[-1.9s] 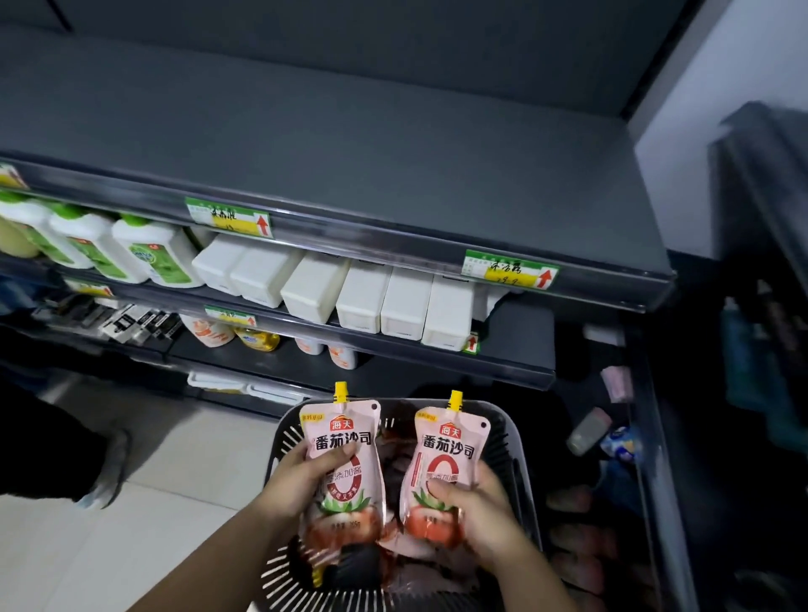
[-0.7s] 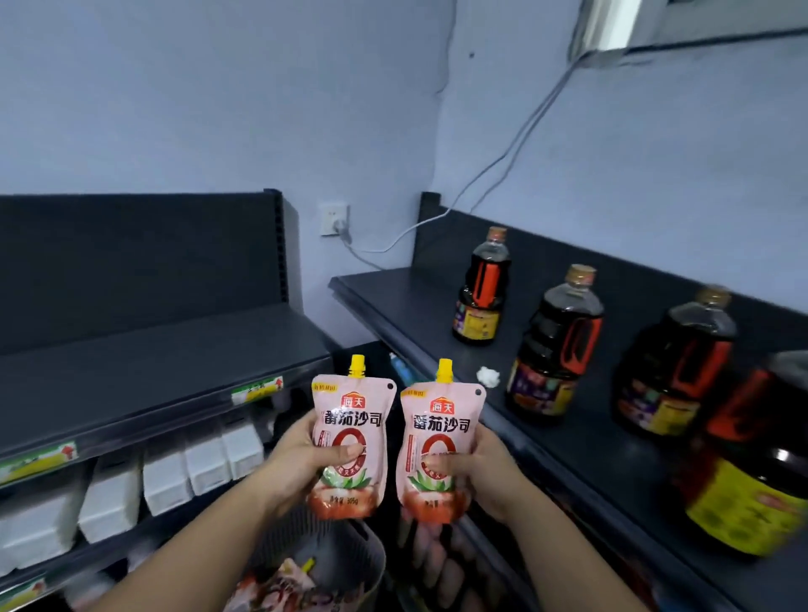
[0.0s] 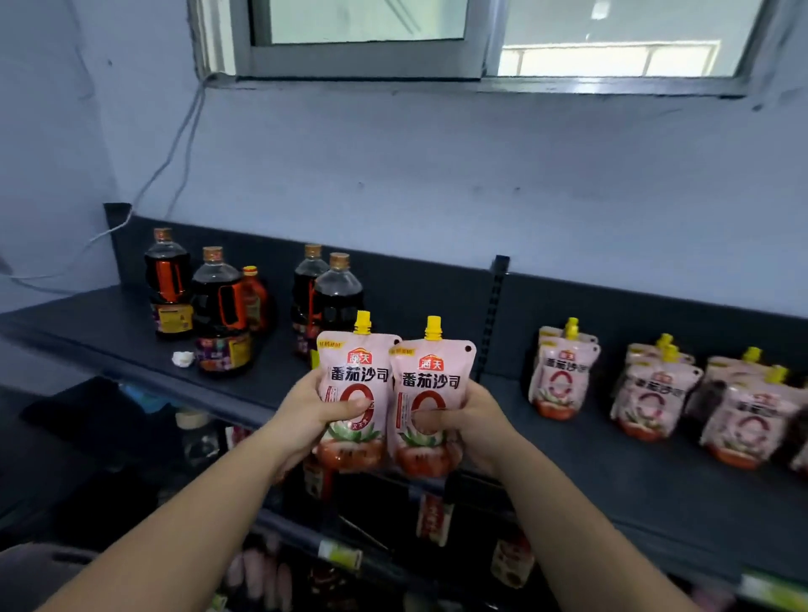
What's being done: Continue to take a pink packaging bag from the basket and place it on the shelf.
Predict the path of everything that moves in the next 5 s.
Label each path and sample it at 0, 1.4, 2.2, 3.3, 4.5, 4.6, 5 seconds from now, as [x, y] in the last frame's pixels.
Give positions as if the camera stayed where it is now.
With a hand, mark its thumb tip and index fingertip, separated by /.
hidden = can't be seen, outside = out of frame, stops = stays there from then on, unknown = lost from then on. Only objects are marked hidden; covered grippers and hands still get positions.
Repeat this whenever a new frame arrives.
pink ketchup pouch with yellow cap: [355, 401] [777, 467] [757, 462] outside stops
pink ketchup pouch with yellow cap: [428, 406] outside outside outside outside outside outside
left hand: [373, 414]/[361, 379] outside/[800, 448] [796, 510]/[778, 470] outside outside outside outside
right hand: [416, 429]/[415, 396] outside outside outside outside outside outside

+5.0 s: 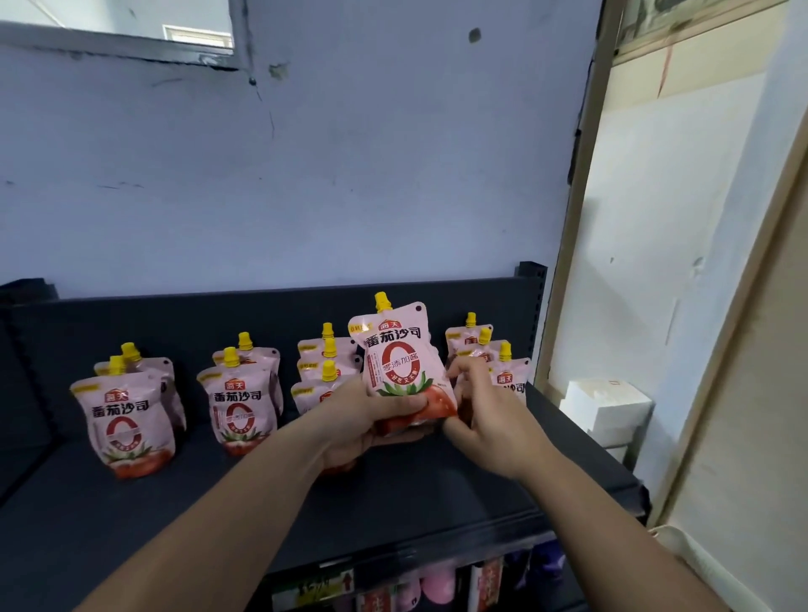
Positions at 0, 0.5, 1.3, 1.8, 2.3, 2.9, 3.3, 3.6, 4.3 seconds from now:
pink ketchup pouch with yellow cap: [401, 368] [417, 387] [423, 420] [417, 418] [415, 417] [419, 410] [419, 410] [419, 410] hidden
left hand: [428, 410]/[421, 381] [429, 432]/[422, 393] [414, 455]/[407, 437] [409, 458]/[402, 433] [407, 460]/[399, 434] [403, 473]/[390, 446] [275, 488]/[263, 476] outside unknown
right hand: [440, 416]/[447, 380] [460, 443]/[456, 406] [434, 449]/[442, 430] [429, 446]/[435, 432] [432, 446]/[436, 432] [466, 450]/[461, 447] [347, 475]/[355, 464] [92, 553]/[117, 516] unknown

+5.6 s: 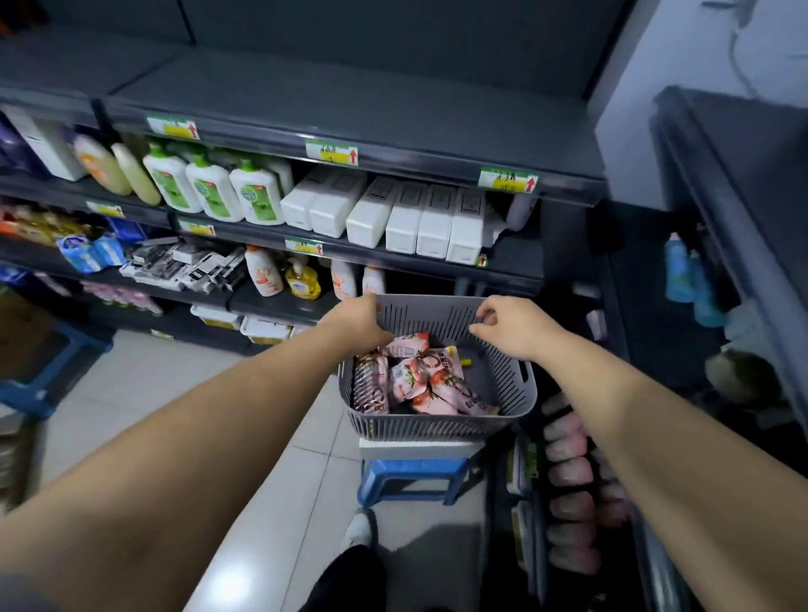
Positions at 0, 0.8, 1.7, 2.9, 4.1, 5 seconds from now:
pink ketchup pouch with yellow cap: [414, 376] [409, 371] [402, 369] [416, 365] [382, 374] [385, 367]
pink ketchup pouch with yellow cap: [461, 394] [461, 394] [461, 394] [461, 394] [460, 384] [456, 364]
left hand: [393, 338]/[375, 314] [405, 374]/[389, 363] [418, 346]/[426, 361] [426, 362]/[426, 365] [395, 353]/[388, 357] [400, 347]/[393, 351]
right hand: [469, 327]/[479, 320] [423, 382]/[429, 370] [429, 395]/[418, 382] [418, 385]/[415, 369] [450, 373]/[450, 383] [440, 363]/[443, 366]

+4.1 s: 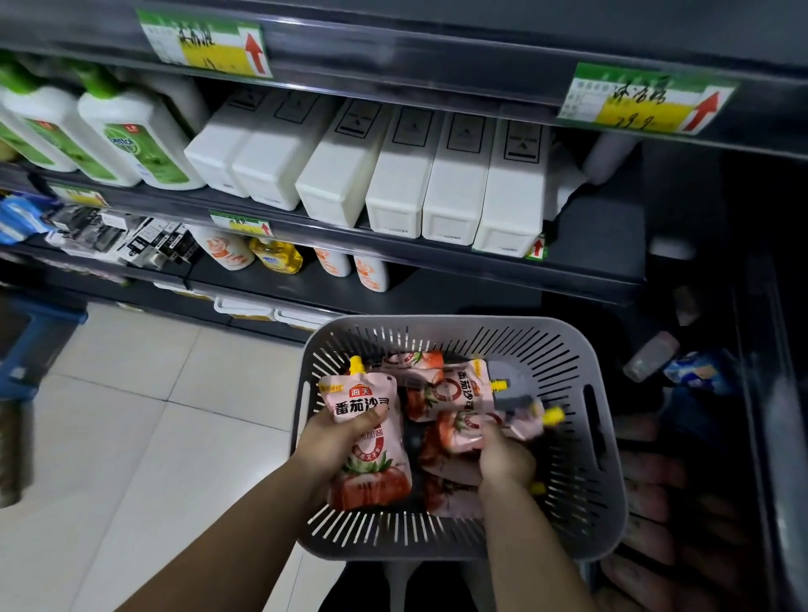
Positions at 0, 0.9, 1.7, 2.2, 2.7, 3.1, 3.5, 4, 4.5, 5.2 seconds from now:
pink ketchup pouch with yellow cap: [366, 439] [370, 434] [392, 355] [632, 296] hidden hidden hidden hidden hidden hidden
pink ketchup pouch with yellow cap: [490, 429] [485, 411] [519, 397] outside hidden hidden hidden hidden hidden hidden
left hand: [385, 415]/[376, 411] [392, 409]/[383, 405] [417, 380]/[416, 332] [766, 417]/[726, 260] unknown
right hand: [476, 420]/[474, 438] [459, 427]/[464, 414] [520, 361]/[504, 343] unknown

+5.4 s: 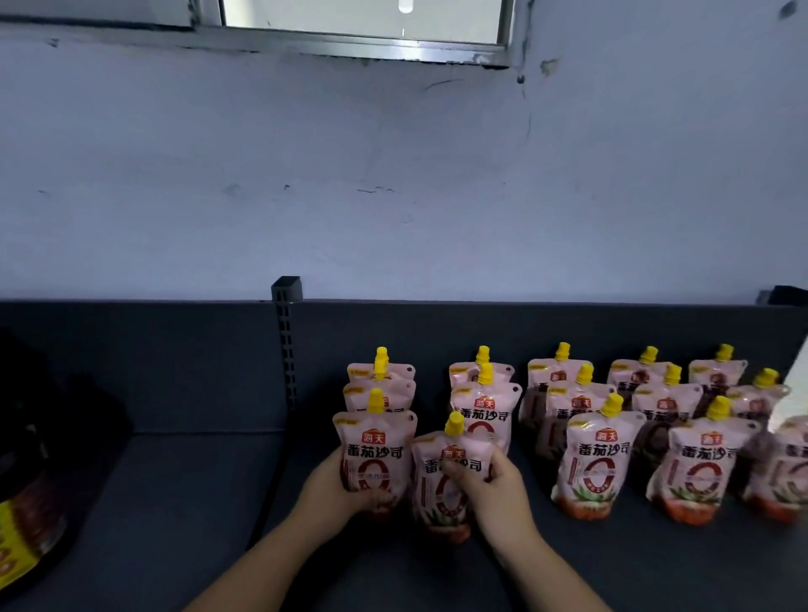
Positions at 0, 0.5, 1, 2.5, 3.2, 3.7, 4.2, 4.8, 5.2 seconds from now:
pink ketchup pouch with yellow cap: [451, 483] [475, 480] [485, 447] [484, 455] [487, 455] [485, 453] [494, 454] stops
left hand: [390, 503]/[377, 457] [387, 485]/[345, 442] [444, 444]/[404, 379] [503, 499]/[488, 456] [479, 506]/[470, 464] [479, 510]/[466, 465] [458, 530]/[445, 477] [226, 590]/[234, 535] outside
right hand: [444, 465]/[447, 445] [473, 458]/[477, 434] [485, 420]/[489, 400] [480, 537]/[491, 479] [488, 504]/[511, 488] [490, 502]/[512, 486] [504, 515]/[516, 482] [428, 543]/[445, 516] outside

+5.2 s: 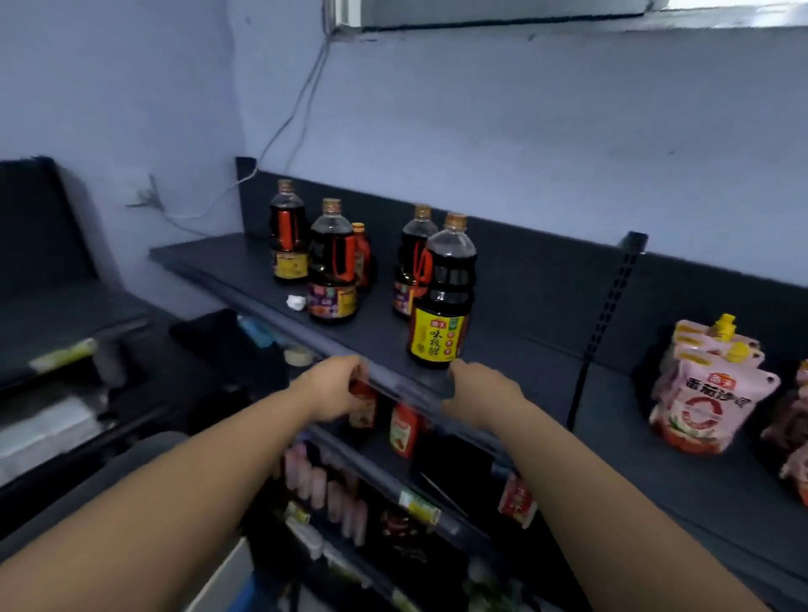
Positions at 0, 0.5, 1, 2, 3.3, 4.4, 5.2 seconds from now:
pink ketchup pouch with yellow cap: hidden [160, 559] [160, 559] [157, 570] [112, 548] [105, 545] [68, 576]
left hand: [362, 404]/[363, 377] [79, 447]/[64, 416] [23, 501]/outside [107, 597]/[87, 604] [92, 545]/[109, 541] [112, 529]/[93, 550] [82, 563]/[72, 568]
right hand: [439, 399]/[453, 380] [187, 400]/[205, 374] [100, 443]/[106, 426] [180, 548]/[163, 553] [100, 541]/[93, 544] [104, 524]/[101, 530] [197, 540]/[203, 538]

